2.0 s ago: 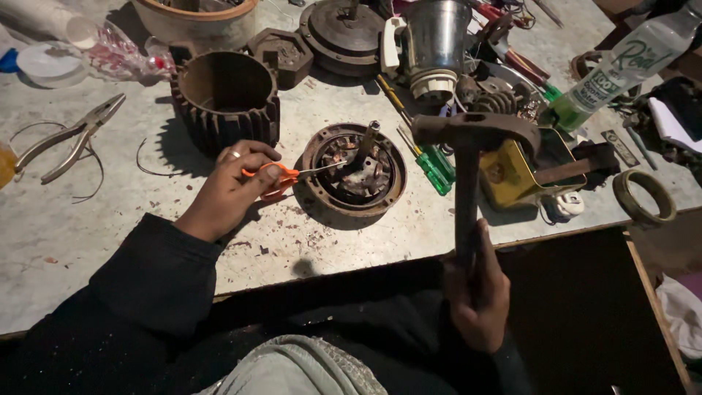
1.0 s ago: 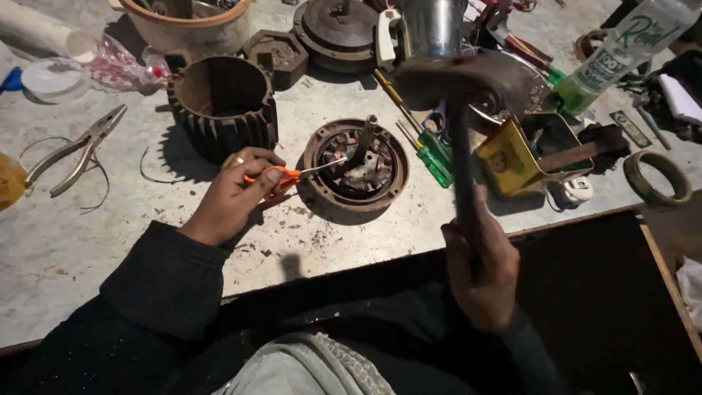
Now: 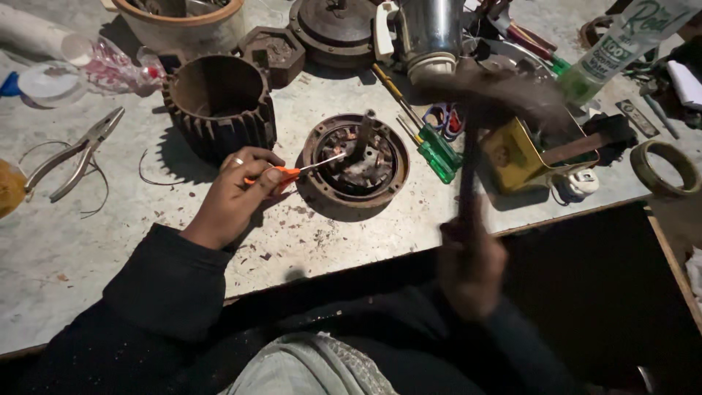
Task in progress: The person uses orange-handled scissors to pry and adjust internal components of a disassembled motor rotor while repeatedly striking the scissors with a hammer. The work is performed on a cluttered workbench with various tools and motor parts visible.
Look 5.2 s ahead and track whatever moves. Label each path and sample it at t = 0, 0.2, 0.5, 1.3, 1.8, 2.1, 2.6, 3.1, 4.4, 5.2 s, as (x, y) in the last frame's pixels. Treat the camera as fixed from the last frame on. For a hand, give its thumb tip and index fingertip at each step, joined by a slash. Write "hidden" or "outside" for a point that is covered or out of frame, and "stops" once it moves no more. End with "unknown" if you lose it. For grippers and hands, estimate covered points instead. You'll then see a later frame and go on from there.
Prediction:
orange-handled scissors: (291, 171) (287, 172) (290, 171) (290, 171) (285, 165) (289, 174) (288, 164) (289, 170) (302, 186) (302, 198)
claw hammer with dark handle: (472, 170) (378, 184) (446, 166) (399, 180) (450, 181) (417, 182) (417, 185) stops
left hand: (277, 175)/(282, 177) (275, 174)/(282, 179) (276, 174)/(280, 180) (279, 180)/(280, 179) (266, 168)/(275, 174) (273, 174)/(280, 176) (275, 178)/(282, 170) (283, 196)/(291, 173) (294, 209)/(298, 196) (295, 228)/(298, 212)
right hand: (450, 230)/(479, 185) (411, 245)/(409, 197) (431, 224)/(448, 181) (425, 241)/(426, 198) (455, 235)/(467, 195) (438, 242)/(440, 198) (433, 246)/(436, 198) stops

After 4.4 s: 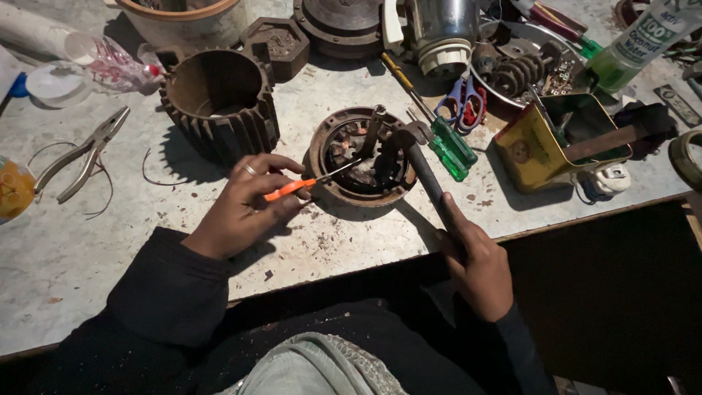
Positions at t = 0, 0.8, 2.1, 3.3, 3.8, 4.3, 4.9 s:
orange-handled scissors: (309, 182) (308, 195) (314, 191) (291, 191) (298, 190) stops
left hand: (300, 206)/(305, 193) (301, 226)/(304, 210) (301, 218)/(308, 205) (266, 220)/(272, 210) (277, 229)/(276, 213) (283, 231)/(280, 213) (278, 203)/(271, 189)

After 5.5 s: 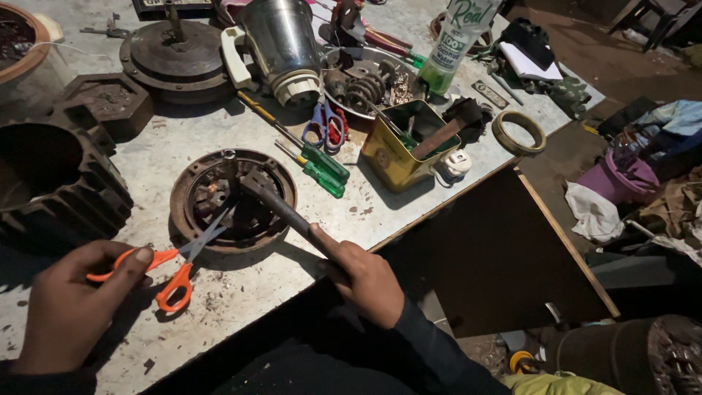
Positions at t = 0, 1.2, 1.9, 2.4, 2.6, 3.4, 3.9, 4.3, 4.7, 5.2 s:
orange-handled scissors: (181, 255) (183, 260) (179, 256) (180, 259) (178, 254) (180, 258) (177, 252) (156, 253) (163, 252) (163, 256)
left hand: (142, 258)/(136, 265) (159, 274)/(146, 265) (156, 282)/(143, 273) (157, 257)/(145, 258) (162, 257)/(148, 257) (178, 278)/(158, 273) (163, 276)/(144, 259) (136, 269)/(123, 257) (135, 255)/(128, 253) (143, 269)/(135, 260)
right hand: (328, 274)/(314, 223) (326, 270)/(313, 224) (330, 275)/(315, 222) (330, 280)/(312, 230) (336, 277)/(316, 225) (327, 273)/(316, 227) (332, 284)/(313, 229) (329, 284)/(316, 232) (328, 282)/(316, 230) (342, 290)/(320, 232)

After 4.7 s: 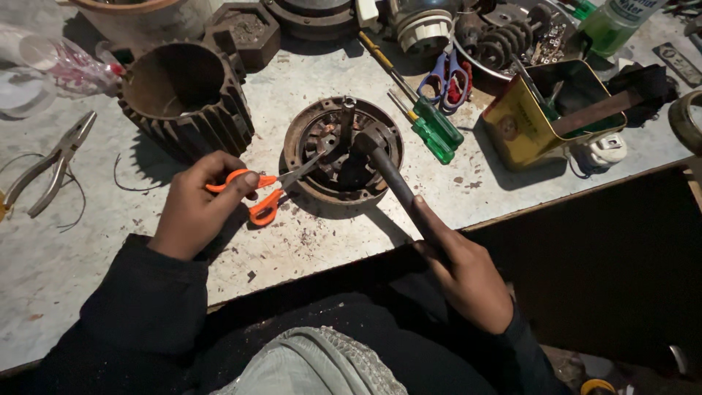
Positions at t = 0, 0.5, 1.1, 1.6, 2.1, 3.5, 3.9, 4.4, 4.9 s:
orange-handled scissors: (274, 183) (274, 186) (281, 190) (275, 171) (272, 173) (284, 172) stops
claw hammer with dark handle: (398, 188) (399, 188) (398, 190) (399, 191) (395, 192) (403, 188) (402, 185) (413, 190) (412, 189)
left hand: (253, 180)/(248, 177) (257, 194)/(252, 184) (267, 185)/(254, 193) (252, 166)/(249, 165) (244, 187)/(248, 172) (272, 175)/(260, 177) (259, 153)/(255, 155) (261, 173)/(254, 168) (267, 173)/(257, 164)
right hand: (418, 253)/(420, 196) (431, 264)/(422, 199) (419, 258)/(420, 200) (418, 259)/(421, 200) (418, 260)/(420, 201) (423, 257)/(424, 197) (422, 250)/(423, 196) (426, 244)/(430, 193) (425, 244)/(431, 194)

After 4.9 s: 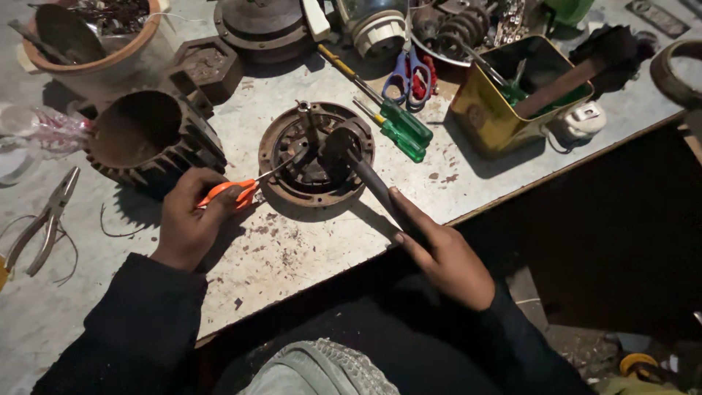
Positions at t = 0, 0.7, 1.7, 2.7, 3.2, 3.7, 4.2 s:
orange-handled scissors: (250, 185) (246, 187) (244, 185) (245, 185) (247, 182) (246, 183) (231, 176)
claw hammer with dark handle: (376, 185) (387, 175) (353, 151) (382, 138) (419, 129) (410, 138) (398, 161)
left hand: (235, 191)/(225, 185) (237, 201)/(225, 193) (233, 192)/(222, 185) (239, 194)/(225, 190) (237, 194)/(227, 188) (238, 196)/(227, 191) (226, 187)/(208, 181)
right hand: (397, 238)/(395, 188) (416, 256)/(417, 198) (389, 234)/(381, 181) (408, 224)/(411, 171) (428, 224)/(445, 165) (417, 218)/(432, 163) (413, 221)/(419, 174)

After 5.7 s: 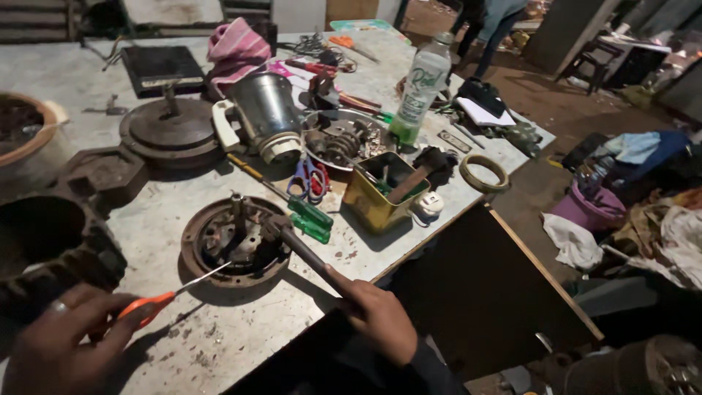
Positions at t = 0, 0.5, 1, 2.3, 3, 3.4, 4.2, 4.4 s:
orange-handled scissors: (165, 298) (166, 307) (159, 307) (220, 331) (264, 325) (264, 320) (196, 304) (191, 305)
claw hammer with dark handle: (307, 256) (318, 253) (321, 253) (326, 256) (323, 258) (318, 264) (311, 274) (313, 272)
left hand: (143, 322)/(135, 307) (144, 311)/(140, 301) (137, 314)/(124, 305) (198, 337)/(200, 320) (247, 326)/(246, 311) (246, 319)/(247, 295) (188, 318)/(176, 305) (188, 314)/(175, 307)
right hand: (343, 312)/(329, 267) (346, 306)/(338, 258) (344, 300)/(339, 256) (346, 300)/(343, 258) (342, 303)/(342, 261) (340, 310)/(339, 264) (331, 319)/(328, 275) (332, 317)/(331, 274)

